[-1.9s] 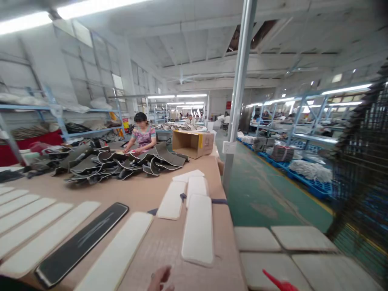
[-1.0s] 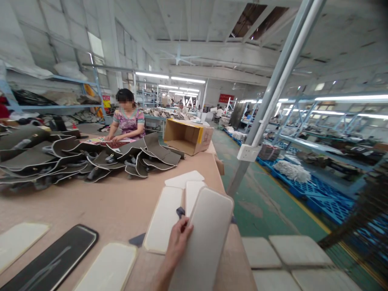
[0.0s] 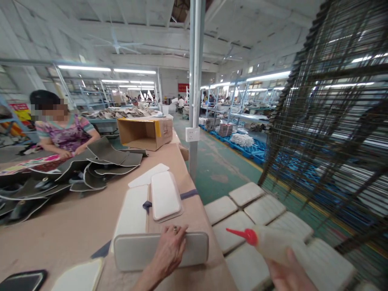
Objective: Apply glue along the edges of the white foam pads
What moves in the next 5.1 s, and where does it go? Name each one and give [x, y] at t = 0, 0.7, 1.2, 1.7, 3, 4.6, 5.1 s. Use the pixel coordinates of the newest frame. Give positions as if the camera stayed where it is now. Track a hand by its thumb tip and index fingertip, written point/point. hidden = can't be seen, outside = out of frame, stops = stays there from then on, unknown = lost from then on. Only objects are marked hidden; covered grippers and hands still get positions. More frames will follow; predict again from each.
white foam pad: [159, 251] [153, 273] outside outside outside outside outside
glue bottle with red nozzle: [276, 246] [259, 216] [271, 196] [229, 238] [226, 237] hidden hidden
left hand: [184, 239]/[189, 230] [184, 244]/[188, 238] [150, 254]/[148, 261] outside outside/[128, 290] [115, 269]/[122, 263] [119, 249]/[117, 252]
right hand: [286, 251]/[276, 243] [262, 226]/[270, 192] [274, 211]/[271, 170] [243, 244]/[223, 190] [226, 244]/[229, 177] unknown

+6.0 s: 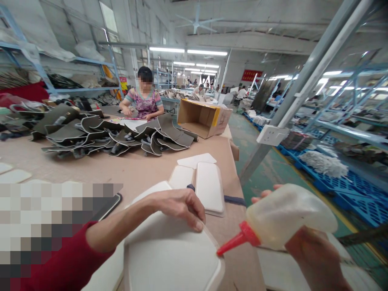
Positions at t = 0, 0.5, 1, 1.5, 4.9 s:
white foam pad: [167, 251] [164, 257] [167, 242] [171, 241] [176, 244]
glue bottle with red nozzle: [285, 217] [293, 224] [296, 223] [292, 221] [327, 211]
left hand: [203, 234]/[200, 234] [204, 237]/[202, 238] [201, 222]/[199, 220] [200, 210]/[190, 213] [197, 200]/[193, 202]
right hand: [294, 218]/[281, 189] [308, 226]/[291, 195] [303, 223]/[300, 197] [298, 225]/[300, 200] [336, 216]/[334, 182]

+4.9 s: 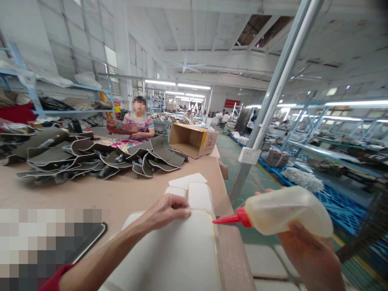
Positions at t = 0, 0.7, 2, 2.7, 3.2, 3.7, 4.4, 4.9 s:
white foam pad: [173, 259] [178, 226] hidden [191, 240] [191, 241] [190, 247] [184, 245] [180, 246]
glue bottle with red nozzle: [284, 212] [295, 225] [259, 223] [285, 217] [303, 212] [309, 216] [299, 230] [287, 234]
left hand: [191, 213]/[188, 218] [173, 192]/[173, 199] unknown
right hand: [286, 214]/[286, 190] [303, 225]/[286, 209] [263, 224]/[264, 219] [291, 215]/[288, 207] [310, 212]/[305, 193] [314, 220]/[307, 194] [304, 230]/[311, 210] [291, 235]/[296, 216]

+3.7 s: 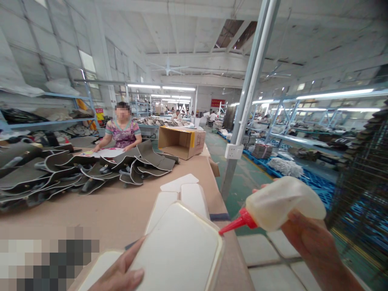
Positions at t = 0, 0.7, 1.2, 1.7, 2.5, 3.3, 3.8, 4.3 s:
white foam pad: [179, 253] [173, 251] [169, 253] [163, 255] [162, 263] [163, 270] [163, 274] [162, 265]
glue bottle with red nozzle: [281, 204] [275, 217] [265, 224] [260, 226] [255, 230] [255, 235] [253, 241] [274, 229]
left hand: [142, 269]/[156, 234] [142, 260]/[153, 228] unknown
right hand: [283, 207]/[280, 184] [277, 218]/[283, 198] [267, 224]/[272, 204] [262, 224]/[268, 204] [257, 229]/[262, 212] [256, 235]/[260, 223] [253, 242]/[254, 231] [272, 224]/[262, 208]

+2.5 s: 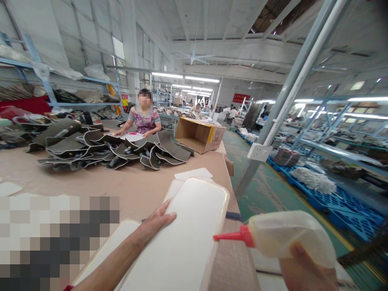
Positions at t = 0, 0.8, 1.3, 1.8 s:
white foam pad: [181, 241] [181, 247] [180, 250] [179, 242]
glue bottle with red nozzle: [287, 236] [285, 241] [283, 246] [310, 241]
left hand: [178, 214]/[182, 197] [180, 209]/[183, 196] [181, 207]/[183, 195] [178, 203]/[178, 190]
right hand: [292, 236]/[296, 219] [288, 241]/[293, 230] [284, 247]/[285, 236] [309, 235]/[296, 216]

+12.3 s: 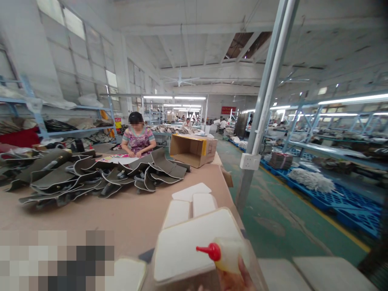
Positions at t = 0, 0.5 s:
white foam pad: [191, 242] [203, 254]
left hand: [186, 263]/[186, 252] [195, 239]/[195, 220]

